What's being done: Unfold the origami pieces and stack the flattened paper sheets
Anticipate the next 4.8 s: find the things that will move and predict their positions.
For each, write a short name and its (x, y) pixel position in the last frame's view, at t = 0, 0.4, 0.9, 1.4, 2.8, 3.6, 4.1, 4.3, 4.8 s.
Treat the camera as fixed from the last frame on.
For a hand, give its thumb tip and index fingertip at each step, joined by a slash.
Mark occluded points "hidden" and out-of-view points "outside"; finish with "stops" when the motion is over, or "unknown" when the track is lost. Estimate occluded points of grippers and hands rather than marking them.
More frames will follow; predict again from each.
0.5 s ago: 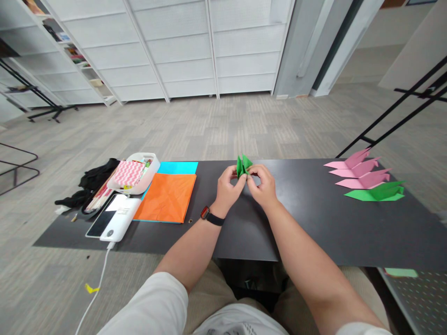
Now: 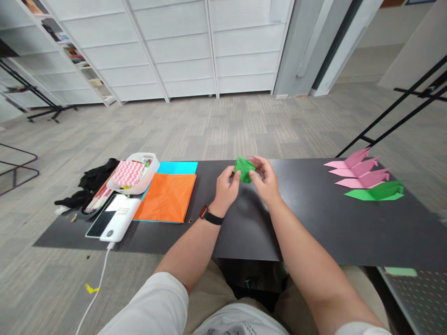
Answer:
green origami paper: (244, 169) (248, 169) (248, 168) (235, 160) (247, 175) (242, 170) (247, 173) (251, 169) (244, 170)
left hand: (240, 172)/(241, 173) (242, 171)/(238, 165) (244, 173)/(239, 172) (234, 165)/(231, 169) (243, 171)/(242, 171) (244, 174)/(240, 173) (246, 175)/(238, 174) (250, 180)/(242, 177) (240, 171)/(234, 167)
right hand: (250, 172)/(252, 161) (253, 168)/(255, 167) (253, 168)/(255, 167) (251, 168)/(252, 163) (251, 168)/(251, 167) (243, 177)/(247, 170) (250, 172)/(251, 171) (253, 171)/(254, 171) (248, 173)/(250, 162)

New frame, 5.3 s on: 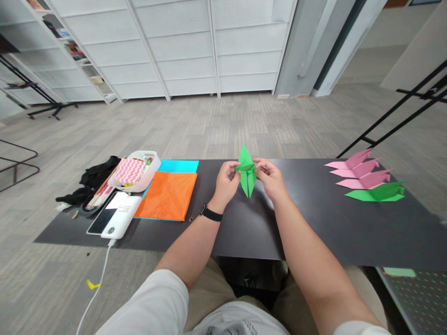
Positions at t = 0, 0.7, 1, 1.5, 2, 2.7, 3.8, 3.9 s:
green origami paper: (247, 170) (245, 170) (246, 170) (247, 171) (240, 167) (255, 161) (255, 168) (253, 170)
left hand: (241, 172)/(240, 167) (244, 173)/(240, 164) (248, 176)/(244, 166) (241, 168)/(242, 167) (234, 164)/(238, 165) (240, 169)/(236, 167) (247, 177)/(239, 166) (244, 175)/(238, 167)
right hand: (254, 170)/(256, 170) (250, 171)/(252, 168) (251, 171)/(253, 170) (258, 166)/(258, 157) (253, 170)/(250, 169) (268, 161)/(267, 162) (275, 158)/(278, 157) (273, 159)/(275, 157)

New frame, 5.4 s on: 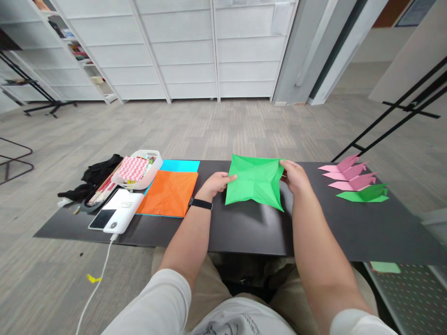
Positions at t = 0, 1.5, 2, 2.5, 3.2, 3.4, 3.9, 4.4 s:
green origami paper: (254, 181) (250, 205) (251, 204) (247, 204) stops
left hand: (240, 176)/(234, 181) (254, 208)/(250, 189) (253, 209)/(251, 192) (236, 196)/(235, 183) (230, 227)/(238, 205) (223, 229)/(232, 202) (252, 236)/(250, 210) (244, 224)/(246, 212)
right hand: (277, 160)/(280, 164) (280, 218)/(274, 214) (259, 207)/(258, 188) (261, 203)/(263, 185) (261, 202)/(262, 185) (261, 202)/(262, 184) (262, 201)/(264, 183) (265, 200)/(264, 183)

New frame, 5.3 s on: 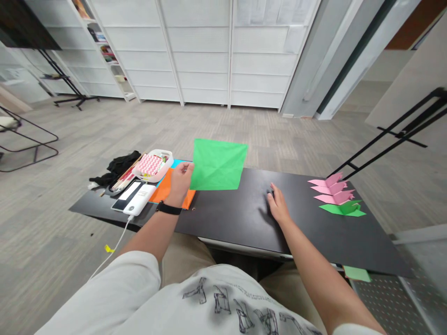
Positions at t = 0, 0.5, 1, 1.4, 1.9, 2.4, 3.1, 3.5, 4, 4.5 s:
green origami paper: (218, 165) (178, 183) (189, 183) (236, 196) (242, 198) (242, 198) (242, 198) (242, 198) (242, 198) (218, 188)
left hand: (194, 165)/(193, 168) (167, 194)/(163, 195) (182, 195)/(183, 196) (225, 204)/(221, 210) (226, 219)/(230, 213) (216, 207)/(220, 202) (217, 210)/(220, 203) (216, 205)/(218, 197) (230, 185)/(227, 186) (208, 179)/(207, 179)
right hand: (269, 195)/(270, 184) (267, 196)/(270, 184) (260, 198)/(260, 188) (237, 204)/(235, 198) (236, 213)/(236, 202) (236, 214)/(236, 203) (237, 216)/(237, 202) (243, 219)/(243, 203) (242, 219)/(243, 202) (250, 214)/(250, 197)

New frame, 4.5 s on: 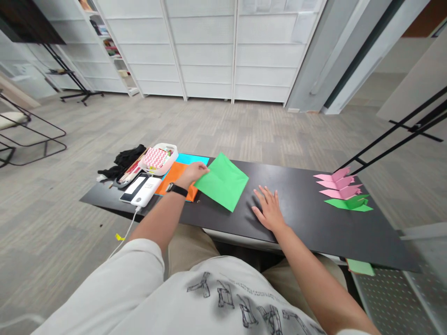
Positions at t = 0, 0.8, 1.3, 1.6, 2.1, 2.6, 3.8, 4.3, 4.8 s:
green origami paper: (222, 181) (184, 182) stops
green origami crane: (349, 203) (349, 203) (349, 203) (349, 203) (349, 203) (347, 202) (242, 199) (243, 202) (244, 196)
left hand: (212, 172)/(211, 173) (195, 184)/(191, 174) (193, 182)/(188, 173) (192, 183)/(188, 173) (194, 178)/(191, 168) (238, 187)/(243, 182) (244, 197)/(241, 197) (243, 200)/(240, 199) (242, 196)/(242, 192)
right hand: (254, 207)/(254, 190) (254, 206)/(253, 190) (253, 206)/(253, 191) (253, 206)/(253, 191) (257, 203)/(256, 190) (348, 203)/(355, 197) (255, 192)/(254, 182) (254, 187)/(253, 190) (255, 187)/(257, 183)

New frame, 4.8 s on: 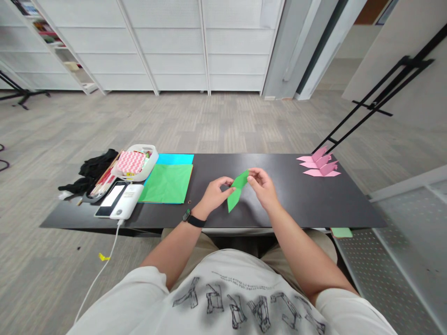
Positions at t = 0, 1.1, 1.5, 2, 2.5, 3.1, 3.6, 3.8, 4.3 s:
green origami crane: (237, 189) (243, 160) (247, 155) (239, 160) (241, 164) (241, 160) (245, 164) stops
left hand: (235, 188)/(234, 185) (241, 170)/(239, 167) (240, 161)/(241, 161) (238, 164)/(239, 160) (238, 165)/(240, 165) (241, 166)/(239, 168) (240, 167)/(242, 167) stops
right hand: (247, 178)/(248, 173) (242, 171)/(241, 171) (241, 164)/(242, 165) (244, 164)/(240, 163) (245, 167)/(239, 163) (246, 165)/(247, 167) (243, 168)/(242, 164) (244, 167)/(243, 164) (248, 169)/(243, 161)

